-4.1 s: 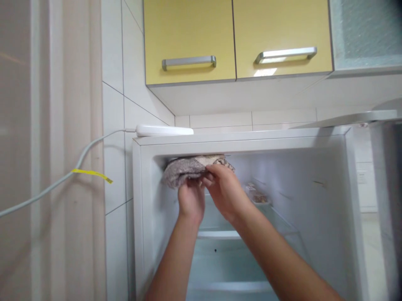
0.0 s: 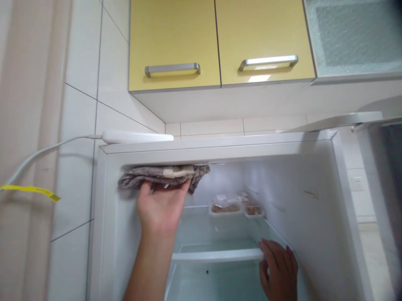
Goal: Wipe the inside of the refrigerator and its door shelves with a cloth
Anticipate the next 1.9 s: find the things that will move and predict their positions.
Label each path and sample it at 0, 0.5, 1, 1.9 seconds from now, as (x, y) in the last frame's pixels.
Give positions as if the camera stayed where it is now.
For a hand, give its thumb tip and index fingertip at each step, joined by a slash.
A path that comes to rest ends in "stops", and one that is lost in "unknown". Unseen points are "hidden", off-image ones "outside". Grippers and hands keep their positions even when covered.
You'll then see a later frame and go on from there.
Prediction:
gray and cream patterned cloth: (165, 176) (205, 173) (296, 170) hidden
left hand: (153, 174)/(158, 162) (198, 170)/(200, 156) (287, 166)/(281, 154) unknown

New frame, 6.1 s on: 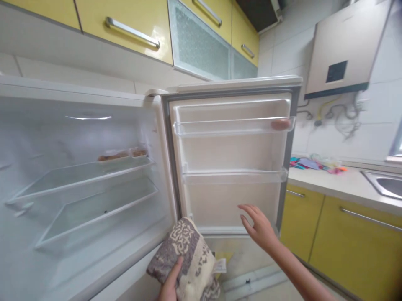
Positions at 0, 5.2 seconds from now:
gray and cream patterned cloth: (185, 261) outside
left hand: (185, 258)/(189, 257) outside/(172, 294)
right hand: (244, 216)/(239, 208) outside/(176, 294)

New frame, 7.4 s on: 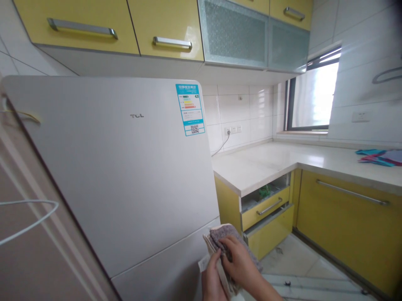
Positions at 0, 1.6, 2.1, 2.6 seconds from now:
gray and cream patterned cloth: (227, 249) (232, 240) (235, 243) (245, 199)
right hand: (226, 255)/(218, 243) (224, 260)/(214, 237) (247, 228)/(238, 233) (252, 184)/(252, 183)

